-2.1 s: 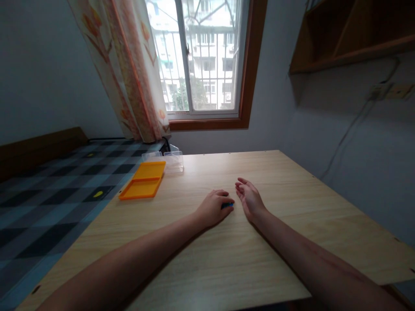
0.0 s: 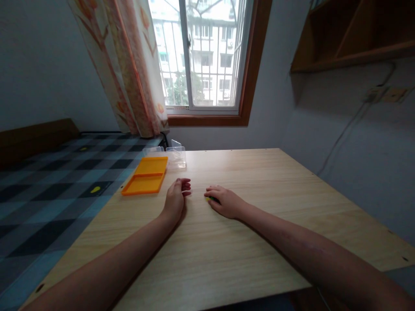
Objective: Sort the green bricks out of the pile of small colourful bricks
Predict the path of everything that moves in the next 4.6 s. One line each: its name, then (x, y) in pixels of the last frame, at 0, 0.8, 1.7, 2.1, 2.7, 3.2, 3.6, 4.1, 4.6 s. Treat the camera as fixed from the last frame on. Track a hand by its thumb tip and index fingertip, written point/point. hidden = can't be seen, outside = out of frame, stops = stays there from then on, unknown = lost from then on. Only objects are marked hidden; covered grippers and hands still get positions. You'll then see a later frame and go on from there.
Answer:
pile of small colourful bricks: (212, 200) (208, 199) (221, 199) (221, 198) (228, 201) (227, 200) (217, 200) (205, 202) (175, 199)
left hand: (182, 176)/(189, 181) (192, 181)/(194, 186) (230, 205)/(225, 188) (228, 199)/(227, 189) (237, 206)/(233, 202) (233, 198)/(232, 203) (199, 180)/(203, 175) (119, 163)/(121, 168) (116, 173)/(126, 174)
right hand: (209, 201)/(202, 199) (204, 198)/(199, 199) (241, 176)/(238, 173) (243, 181)/(240, 173) (243, 183)/(239, 174) (241, 184)/(235, 176) (219, 200)/(214, 185) (196, 208)/(193, 189) (166, 204)/(167, 199)

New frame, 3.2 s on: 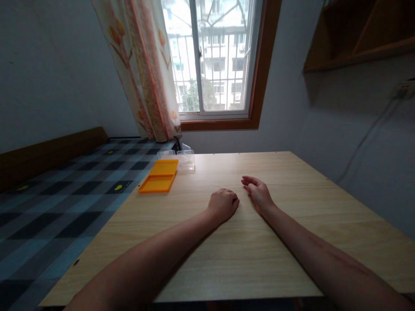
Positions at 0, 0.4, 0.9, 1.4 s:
pile of small colourful bricks: (233, 202) (222, 201) (211, 202) (184, 198)
left hand: (238, 200)/(237, 205) (205, 181)/(209, 176) (137, 164)/(139, 169) (135, 173)/(143, 174)
right hand: (247, 187)/(241, 178) (224, 202)/(220, 187) (203, 207)/(200, 190) (176, 202)/(176, 198)

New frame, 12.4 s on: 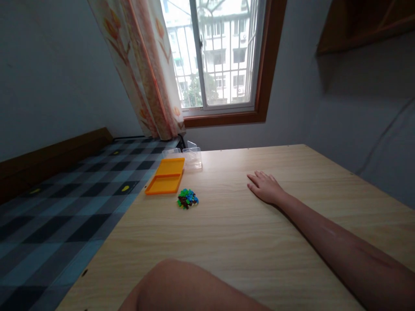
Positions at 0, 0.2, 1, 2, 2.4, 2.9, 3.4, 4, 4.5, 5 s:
pile of small colourful bricks: (187, 199) (187, 199) (187, 199) (193, 196) (202, 203) (233, 223) stops

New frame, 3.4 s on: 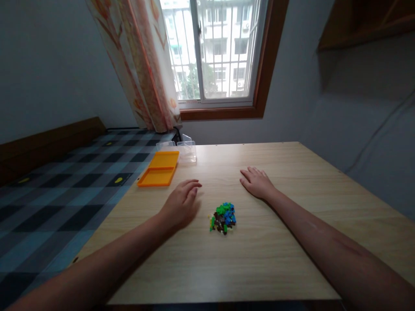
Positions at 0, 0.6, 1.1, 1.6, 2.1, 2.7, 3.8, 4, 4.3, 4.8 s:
left hand: (197, 189)/(203, 188) (204, 201)/(204, 189) (217, 191)/(226, 187) (205, 200)/(215, 207) (209, 204)/(219, 213) (213, 203)/(224, 209) (215, 199)/(221, 200) (213, 196)/(218, 196) (209, 197)/(212, 191) (217, 204)/(221, 205)
right hand: (241, 179)/(241, 171) (242, 179)/(242, 171) (241, 183)/(235, 180) (236, 203)/(225, 207) (236, 201)/(226, 204) (236, 200)/(228, 205) (233, 198)/(223, 198) (234, 196)/(223, 195) (236, 200)/(223, 196) (231, 196)/(222, 189)

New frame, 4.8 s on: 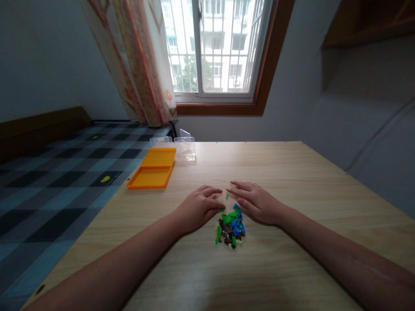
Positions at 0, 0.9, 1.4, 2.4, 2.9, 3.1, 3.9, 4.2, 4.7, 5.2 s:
small green brick: (222, 209) hidden hidden hidden (220, 199) stops
left hand: (221, 209)/(225, 210) (207, 196)/(211, 197) (208, 195)/(209, 195) (214, 195)/(218, 196) (219, 195)/(222, 199) (218, 195)/(222, 199) (221, 240)/(219, 231) (220, 239)/(220, 232) (219, 236)/(217, 233) (220, 236)/(213, 233)
right hand: (237, 201)/(226, 192) (237, 198)/(227, 196) (239, 199)/(230, 200) (235, 208)/(225, 209) unknown

